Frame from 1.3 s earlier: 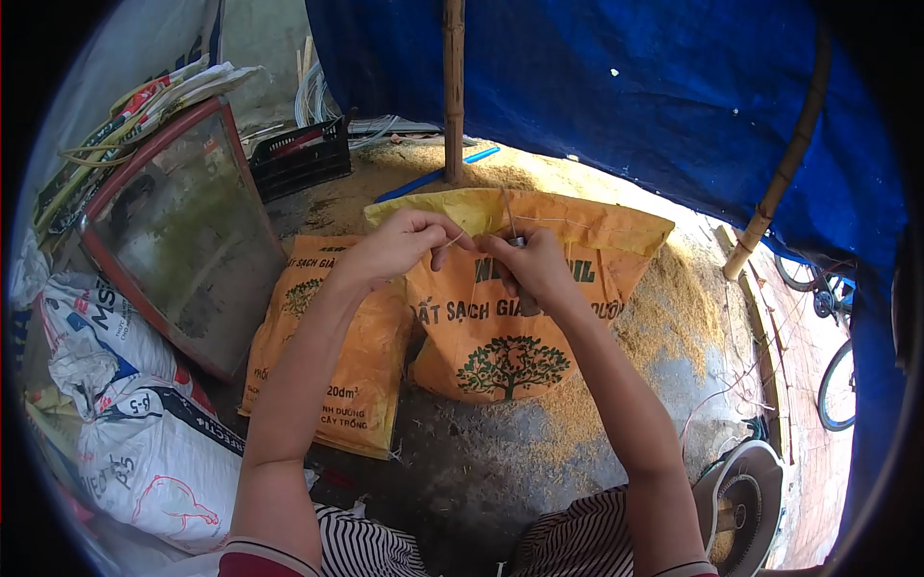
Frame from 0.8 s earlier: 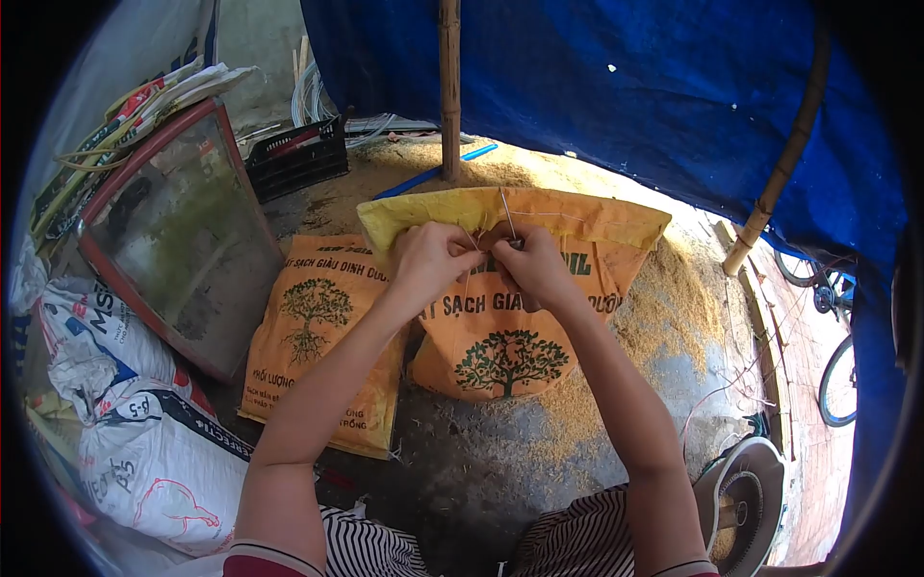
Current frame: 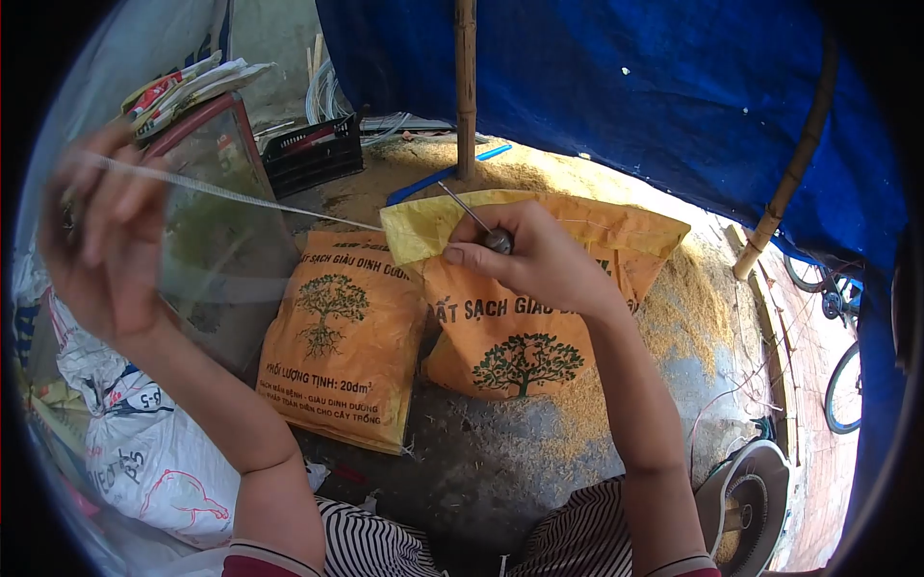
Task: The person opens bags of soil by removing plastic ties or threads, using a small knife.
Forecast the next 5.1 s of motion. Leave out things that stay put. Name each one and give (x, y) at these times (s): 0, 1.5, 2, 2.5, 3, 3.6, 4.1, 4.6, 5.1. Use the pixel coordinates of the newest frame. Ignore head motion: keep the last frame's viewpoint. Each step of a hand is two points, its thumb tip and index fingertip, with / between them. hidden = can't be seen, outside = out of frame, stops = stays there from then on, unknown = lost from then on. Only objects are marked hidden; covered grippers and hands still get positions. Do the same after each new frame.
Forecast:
orange soil bag with yellow folded top: (527, 306) (533, 299) (531, 294) (538, 297) (553, 283) (538, 296) (528, 296) stops
small knife-like awl with wooden handle: (491, 234) (549, 207) (556, 207) (618, 217) (685, 195) (588, 219) (537, 209) (511, 224) (484, 247)
thin white plastic thread: (267, 205) (455, 232) (375, 212) (446, 268) stops
left hand: (46, 188)/(58, 216) (437, 210)/(436, 214) (354, 201)/(339, 200) (484, 232)/(472, 201) (448, 216)/(436, 186) (453, 224)/(450, 204) (439, 225)/(441, 201) (414, 239)/(414, 213) (440, 205)/(436, 193)
right hand: (450, 253)/(456, 250) (521, 209)/(533, 209) (530, 214)/(538, 203) (588, 219)/(593, 185) (662, 212)/(673, 206) (558, 229)/(566, 181) (517, 220)/(523, 191) (498, 228)/(512, 188) (480, 257)/(477, 240)

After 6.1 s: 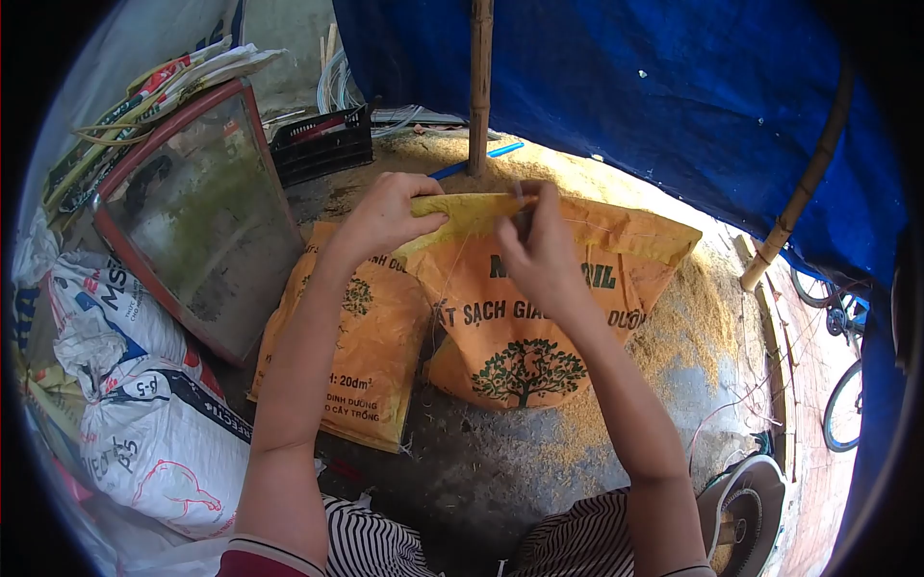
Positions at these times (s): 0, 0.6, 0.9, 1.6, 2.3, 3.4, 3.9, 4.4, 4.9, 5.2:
orange soil bag with yellow folded top: (534, 299) (532, 299) (534, 299) (535, 300) (532, 318) (536, 314) (538, 312) (538, 305) (540, 300) (540, 297)
small knife-like awl with wooden handle: (521, 219) (469, 265) (473, 267) (481, 250) (480, 288) (466, 289) (472, 276) (485, 277) (482, 275) (486, 269)
thin white plastic thread: (456, 271) (456, 271) (456, 271) (456, 271) (440, 229) (442, 223) (447, 229) (455, 280) (457, 280) (457, 261)
left hand: (441, 218)/(436, 201) (438, 220)/(433, 208) (440, 218)/(436, 207) (457, 215)/(460, 200) (441, 203)/(451, 238) (443, 211)/(445, 204) (430, 219)/(431, 219) (431, 238)/(422, 224) (452, 241)/(440, 215) (445, 216)/(434, 198)
right hand: (506, 219)/(518, 192) (465, 275)/(462, 264) (468, 251)/(449, 257) (476, 220)/(459, 226) (460, 284)/(456, 289) (447, 279)/(436, 285) (459, 284)/(452, 282) (461, 256)/(461, 253) (462, 251)/(460, 240) (480, 244)/(458, 225)

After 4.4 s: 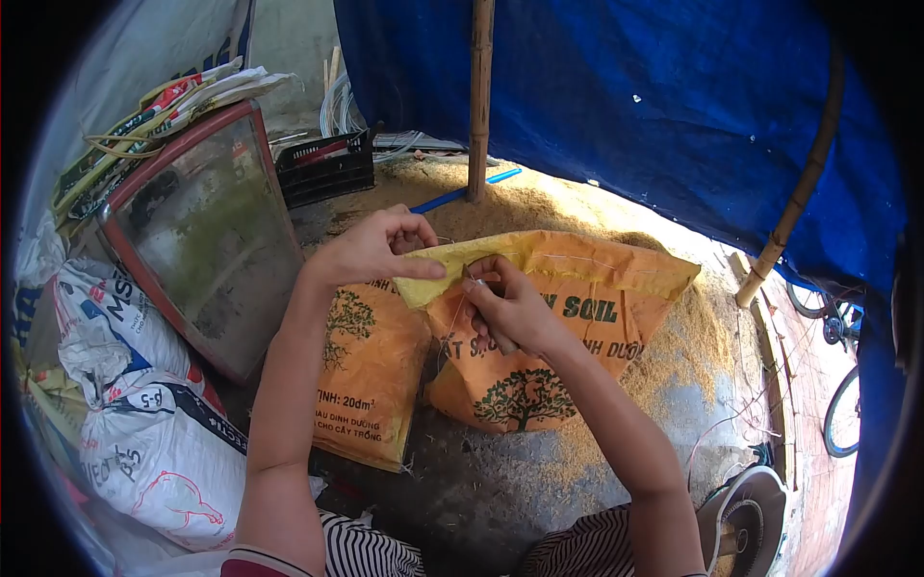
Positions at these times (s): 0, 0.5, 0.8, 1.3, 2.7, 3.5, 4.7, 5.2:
small knife-like awl with wooden handle: (488, 303) (485, 302) (489, 296) (473, 294) (498, 271) (504, 272) (517, 255) (555, 223)
thin white plastic thread: (461, 306) (462, 306) (461, 288) hidden (461, 277) (472, 273) (288, 192) (382, 221)
left hand: (439, 267)/(429, 253) (457, 269)/(445, 244) (450, 245)/(440, 228) (457, 243)/(447, 229) (437, 245)/(435, 229) (457, 284)/(451, 280) (99, 184)/(113, 167) (347, 198)/(342, 180)
right hand: (466, 284)/(465, 280) (466, 279)/(465, 269) (483, 272)/(462, 254) (473, 294)/(475, 247) (477, 278)/(479, 273) (481, 277)/(475, 272) (495, 247)/(488, 259) (541, 231)/(546, 221)

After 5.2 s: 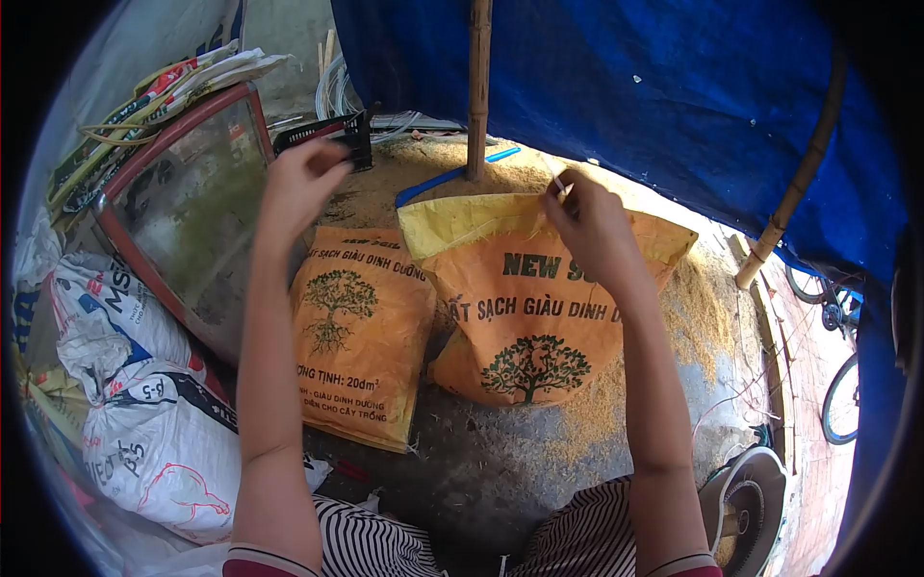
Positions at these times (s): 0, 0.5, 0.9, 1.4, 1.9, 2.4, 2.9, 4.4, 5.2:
small knife-like awl with wooden handle: (563, 195) (541, 206) (548, 202) (546, 193) (548, 198) (545, 200) (507, 228) (472, 282) (458, 268)
thin white plastic thread: (387, 195) (475, 244) (433, 230) (385, 210) (426, 221) (479, 237) hidden hidden hidden
left hand: (351, 172)/(345, 155) (473, 194)/(460, 231) (396, 182)/(394, 196) (345, 180)/(326, 178) (468, 232)/(463, 200) (450, 237)/(460, 227) (430, 218)/(428, 210) (437, 221)/(433, 216) (452, 221)/(447, 207)
right hand: (550, 202)/(554, 192) (521, 209)/(527, 198) (529, 202)/(534, 195) (526, 196)/(531, 192) (525, 200)/(533, 197) (520, 202)/(528, 200) (492, 224)/(501, 203) (459, 248)/(436, 261) (450, 257)/(451, 264)

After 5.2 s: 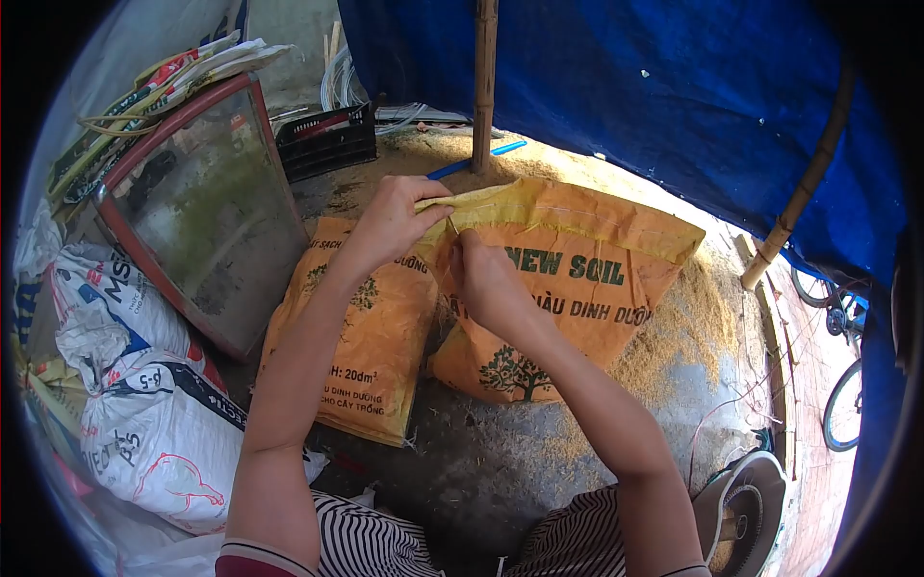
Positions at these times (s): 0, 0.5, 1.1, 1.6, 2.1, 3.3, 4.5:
small knife-like awl with wooden handle: (456, 260) (475, 288) (468, 292) (466, 294) (469, 268) (481, 258) (490, 238)
thin white plastic thread: hidden hidden (442, 208) (438, 216) (438, 217) hidden (456, 248)
left hand: (450, 210)/(446, 196) (448, 192)/(455, 193) (428, 191)/(434, 219) (430, 208)/(428, 203) (427, 204)/(425, 204) (440, 200)/(427, 182) (434, 225)/(434, 225)
right hand: (448, 247)/(449, 256) (450, 238)/(447, 256) (444, 257)/(440, 277) (441, 262)/(436, 281) (451, 264)/(448, 279) (477, 225)/(447, 204) (459, 239)/(466, 236)

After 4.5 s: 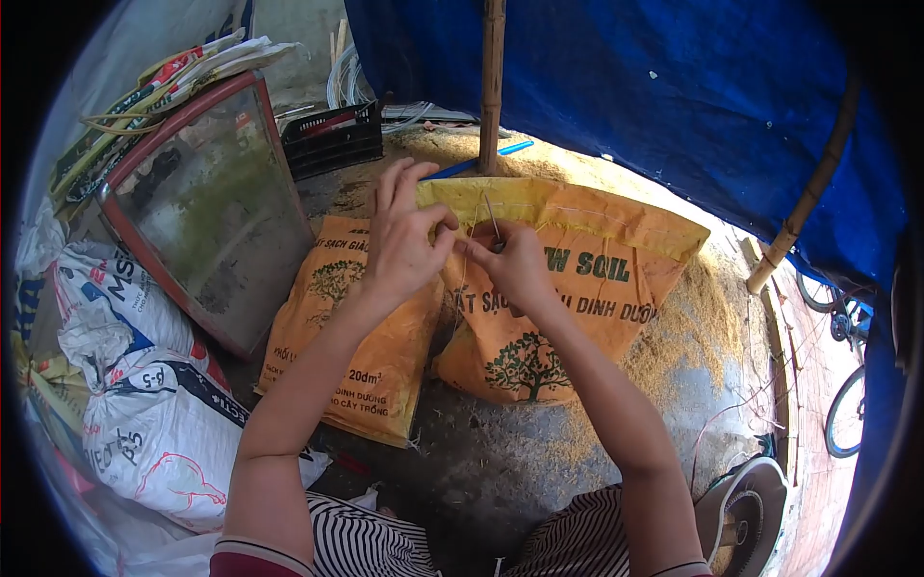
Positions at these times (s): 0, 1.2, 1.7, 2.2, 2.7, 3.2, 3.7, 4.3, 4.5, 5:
small knife-like awl with wooden handle: (498, 241) (502, 261) (506, 261) (501, 260) (507, 236) (549, 199) (545, 200) (542, 208) (544, 204) (540, 197)
thin white plastic thread: (463, 251) (470, 250) (457, 236) (457, 235) (457, 225) (331, 184) (453, 216) (447, 226) (431, 220) (384, 224)
left hand: (442, 227)/(442, 227) (463, 263)/(450, 240) (452, 256)/(447, 238) (456, 261)/(450, 243) (446, 241)/(441, 238) (159, 166)/(171, 162) (366, 171)/(372, 169) (423, 200)/(428, 222) (396, 186)/(396, 196) (328, 211)/(326, 222)
right hand: (466, 243)/(474, 238) (465, 233)/(456, 229) (469, 227)/(465, 225) (461, 231)/(461, 234) (476, 223)/(468, 233) (524, 188)/(530, 178) (522, 200)/(527, 198) (512, 208)/(517, 202) (516, 204)/(520, 198) (514, 197)/(518, 198)

